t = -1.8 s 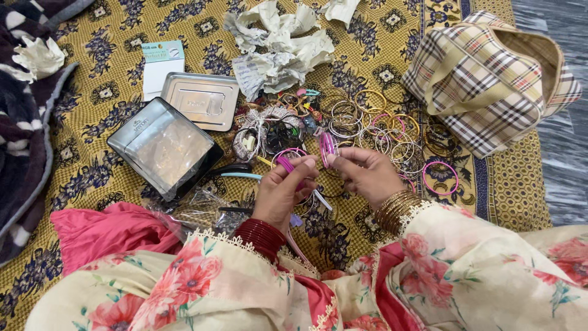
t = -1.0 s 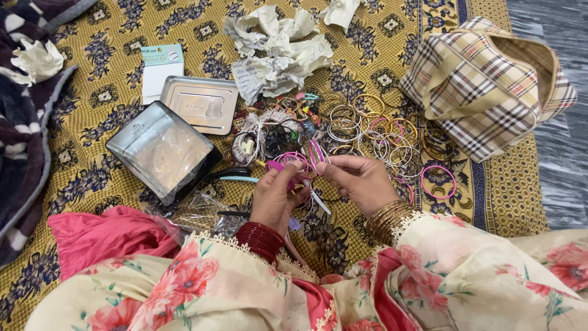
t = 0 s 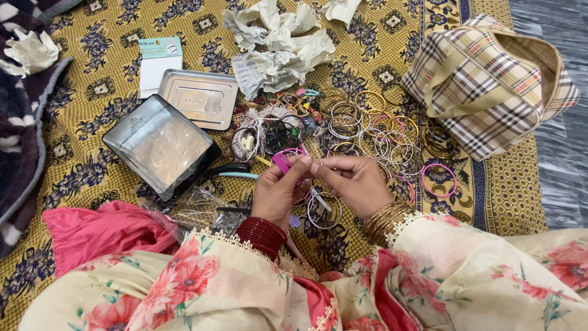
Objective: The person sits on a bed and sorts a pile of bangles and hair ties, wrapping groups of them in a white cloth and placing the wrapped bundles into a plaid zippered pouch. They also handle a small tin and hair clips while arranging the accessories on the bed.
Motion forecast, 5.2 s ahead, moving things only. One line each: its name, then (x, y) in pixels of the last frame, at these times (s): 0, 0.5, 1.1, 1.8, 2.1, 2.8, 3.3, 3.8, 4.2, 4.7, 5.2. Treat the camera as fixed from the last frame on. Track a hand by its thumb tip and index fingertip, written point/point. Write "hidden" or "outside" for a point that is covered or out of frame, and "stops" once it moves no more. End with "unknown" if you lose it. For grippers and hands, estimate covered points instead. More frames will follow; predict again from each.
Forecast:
stack of magenta bangles: (286, 165) (261, 175) (264, 165) (279, 166) (313, 186) (299, 193) (352, 165) (347, 171) (339, 178) (339, 191) (335, 191)
pink bangle: (288, 159) (288, 159) (293, 162) (335, 157) hidden hidden hidden hidden hidden hidden hidden
pink bangle: (438, 180) (438, 180) (438, 180) (438, 180) (438, 180) (419, 181) (395, 155) hidden hidden hidden hidden
left hand: (303, 160)/(306, 158) (255, 158)/(264, 159) (271, 155)/(277, 148) (302, 170)/(303, 158) (328, 189)/(334, 190) (304, 181)/(312, 183) (366, 172)/(370, 164) (355, 160)/(359, 168) (339, 163)/(348, 168) (338, 171)/(346, 177) (335, 171)/(341, 177)
right hand: (317, 169)/(312, 166) (345, 160)/(348, 159) (311, 167)/(317, 165) (336, 165)/(333, 162) (341, 205)/(334, 194) (405, 196)/(414, 193) (396, 167)/(393, 161) (370, 186)/(369, 172) (389, 144)/(383, 134) (396, 153)/(385, 149) (389, 145)/(396, 141)

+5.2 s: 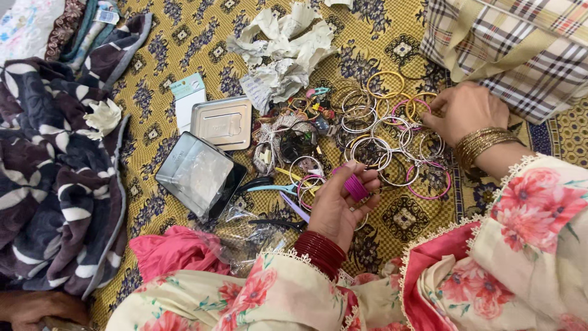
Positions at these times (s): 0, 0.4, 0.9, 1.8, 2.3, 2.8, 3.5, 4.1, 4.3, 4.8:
stack of magenta bangles: (354, 187) (353, 187) (353, 182) (349, 174) (324, 157) (320, 172) (306, 168) (323, 177) (320, 177) (312, 168)
pink bangle: (428, 180) (428, 180) (428, 180) (428, 180) (428, 180) (428, 180) (411, 178) (407, 149) (399, 152) hidden
pink bangle: (411, 114) (406, 128) (458, 102) (384, 166) hidden hidden hidden hidden hidden hidden
thick gold bangle: (424, 109) (427, 114) (459, 101) (395, 162) (426, 132) (459, 101) stops
left hand: (348, 165)/(360, 169) (347, 165)/(360, 169) (346, 160)/(360, 163) (367, 167)/(367, 170) (333, 147)/(337, 150) (309, 156)/(324, 158) (292, 147)/(310, 149) (311, 154)/(330, 159) (310, 155)/(329, 158) (310, 156)/(324, 157)
right hand: (424, 118)/(433, 110) (423, 122)/(443, 129) (452, 108)/(454, 112) (399, 143)/(376, 151) (451, 103)/(429, 107) (457, 160)/(454, 152) (430, 196)/(433, 188) (420, 160)/(424, 161) (415, 149)/(412, 152) (329, 183)/(330, 179)

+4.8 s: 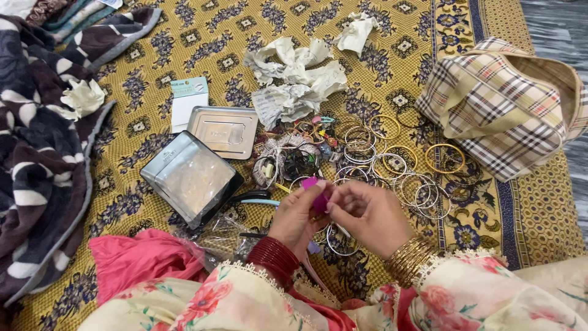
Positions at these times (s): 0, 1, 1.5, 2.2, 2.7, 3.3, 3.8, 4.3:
stack of magenta bangles: (316, 194) (281, 184) (273, 181) (282, 189) (306, 203) (310, 206) (291, 194) (296, 194)
pink bangle: (333, 220) (333, 220) (333, 220) (333, 220) (333, 220) (347, 219) (315, 190) (314, 188)
silver bangle: (343, 238) (343, 238) (401, 223) (413, 233) (414, 236) (408, 235) (407, 232) (407, 224)
left hand: (317, 182)/(329, 186) (277, 172)/(289, 171) (266, 168)/(280, 166) (288, 180)/(294, 178) (329, 213)/(310, 207) (336, 219)/(318, 220) (298, 188)/(300, 192) (295, 183)/(303, 184)
right hand: (333, 210)/(334, 207) (361, 230)/(350, 210) (349, 232)/(344, 223) (385, 179)/(378, 179) (406, 186)/(402, 188) (406, 202)/(400, 201) (408, 200)/(400, 199) (413, 190)/(403, 190)

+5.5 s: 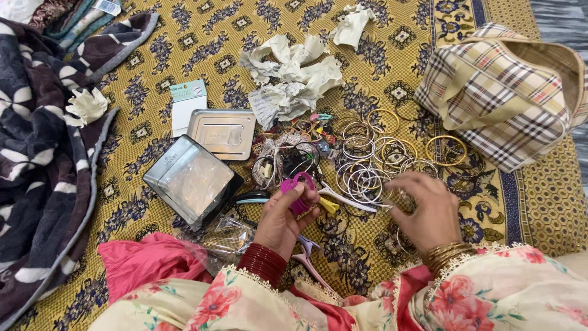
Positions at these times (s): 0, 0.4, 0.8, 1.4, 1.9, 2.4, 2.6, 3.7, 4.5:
stack of magenta bangles: (296, 195) (297, 197) (297, 196) (300, 196) (294, 191) (249, 172) (244, 178) (258, 169) (257, 167)
silver bangle: (413, 239) (413, 239) (413, 239) (413, 239) (417, 224) (414, 174) (414, 174) hidden hidden
bunch of silver and gold bangles: (362, 182) (362, 182) (362, 182) (362, 182) (362, 182) (362, 182) (362, 182) (373, 191) (393, 160)
left hand: (298, 186)/(303, 188) (297, 188)/(303, 190) (296, 188)/(302, 190) (299, 188)/(306, 190) (289, 182)/(298, 181) (243, 160)/(256, 159) (238, 166)/(251, 164) (259, 161)/(269, 159) (256, 158)/(267, 156)
right hand: (389, 208)/(388, 188) (409, 196)/(436, 160) (417, 215)/(449, 177) (428, 210)/(447, 192) (423, 218)/(434, 215) (425, 183)/(431, 166) (370, 227)/(369, 190) (386, 212)/(389, 199) (404, 175)/(404, 181)

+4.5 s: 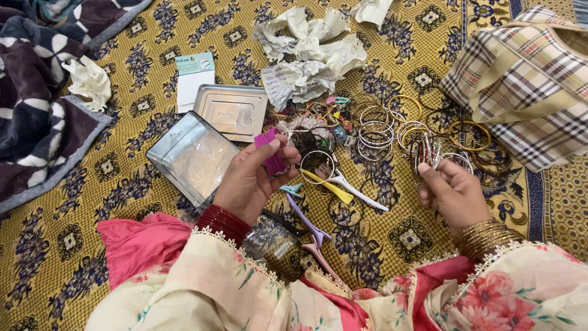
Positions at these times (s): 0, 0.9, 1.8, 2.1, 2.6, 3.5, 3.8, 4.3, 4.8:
stack of magenta bangles: (271, 153) (279, 152) (250, 157) (250, 159) (245, 165) (246, 172) (259, 171) (264, 171) (315, 155)
white hair clip: (356, 192) (356, 192) (356, 192) (356, 192) (356, 192) (370, 171) (375, 175) stops
purple hair clip: (309, 223) (309, 223) (309, 223) (309, 223) (309, 223) (309, 223) (309, 223) (309, 223) (329, 193)
pale pink hair clip: (322, 259) (322, 259) (322, 259) (322, 259) (322, 259) (322, 259) (322, 259) (322, 259) (349, 200)
bunch of silver and gold bangles: (426, 154) (428, 157) (383, 151) stops
left hand: (272, 143)/(283, 141) (282, 148)/(296, 141) (232, 136)/(253, 139) (231, 140)/(254, 141) (225, 146)/(249, 148) (224, 154)/(251, 153) (239, 151)/(263, 153) (247, 149)/(272, 154) (301, 134)/(328, 141)
right hand: (423, 170)/(422, 176) (437, 171)/(448, 161) (462, 171)/(467, 159) (435, 183)/(461, 157) (406, 193)/(413, 168) (390, 199)/(375, 174) (357, 257)/(349, 230) (337, 269)/(325, 249) (366, 218)/(349, 203)

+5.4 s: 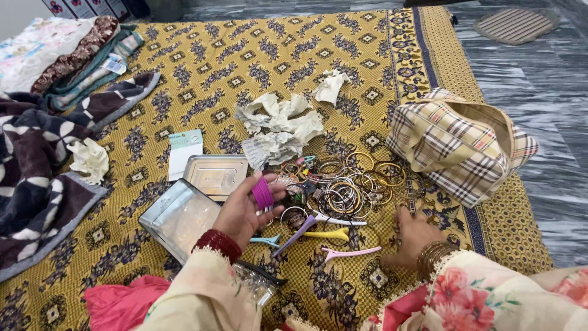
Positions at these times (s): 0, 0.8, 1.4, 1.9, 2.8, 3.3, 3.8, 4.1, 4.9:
stack of magenta bangles: (263, 194) (307, 192) (314, 170) (309, 172) (342, 152) (343, 164) (334, 161) (349, 168) (317, 162)
crumpled paper with writing: (266, 148) (266, 148) (266, 148) (266, 148) (276, 148) (272, 146) (266, 136) (242, 139) (277, 161)
left hand: (256, 173)/(274, 177) (311, 184)/(323, 191) (314, 161)/(330, 167) (325, 169)/(325, 173) (257, 166)/(262, 142) (253, 155)/(255, 146) (240, 145)/(242, 148) (220, 148)/(219, 154) (245, 150)/(253, 157)
right hand: (383, 258)/(398, 215) (316, 224)/(303, 164) (303, 195)/(298, 157) (301, 194)/(297, 151) (324, 172)/(330, 138) (325, 185)/(329, 149) (318, 181)/(318, 148) (332, 186)/(333, 156) (303, 189)/(298, 154)

